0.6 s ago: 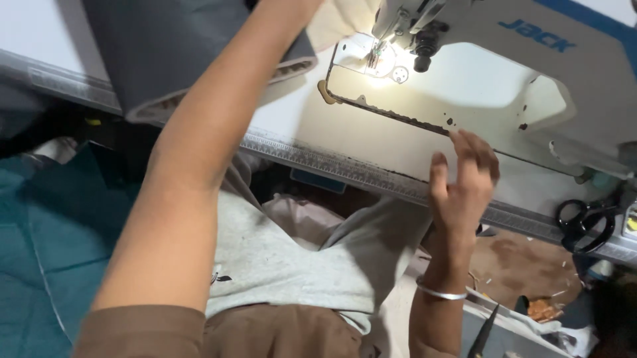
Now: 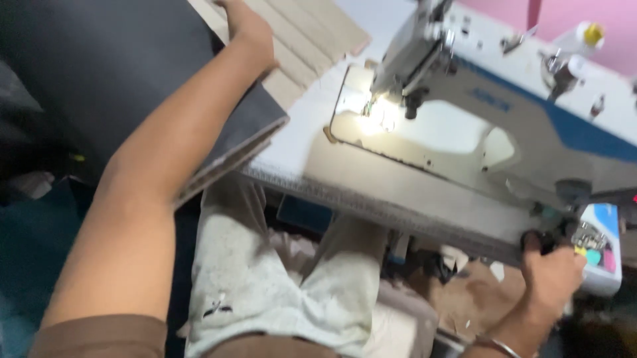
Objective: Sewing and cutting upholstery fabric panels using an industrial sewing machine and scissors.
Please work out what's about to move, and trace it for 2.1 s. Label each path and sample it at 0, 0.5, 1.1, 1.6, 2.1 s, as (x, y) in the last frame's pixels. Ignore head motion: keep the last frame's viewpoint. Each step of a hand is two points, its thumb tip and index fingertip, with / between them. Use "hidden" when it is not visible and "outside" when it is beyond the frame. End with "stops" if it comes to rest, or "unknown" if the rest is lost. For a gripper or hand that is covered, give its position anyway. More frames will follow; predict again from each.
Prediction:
black tailor scissors: (557, 235) (577, 269) (313, 246) (305, 166) (464, 270)
beige quilted panel with dark gray backing: (164, 65) (165, 53) (175, 59) (194, 63) (166, 89)
left hand: (257, 60)/(249, 30) (292, 75)/(279, 41) (291, 71)/(274, 36) (296, 75)/(280, 40) (297, 133)/(287, 93)
right hand: (539, 238)/(561, 245) (582, 278)/(579, 270) (370, 279)/(330, 249) (326, 174)/(318, 169) (436, 286)/(466, 268)

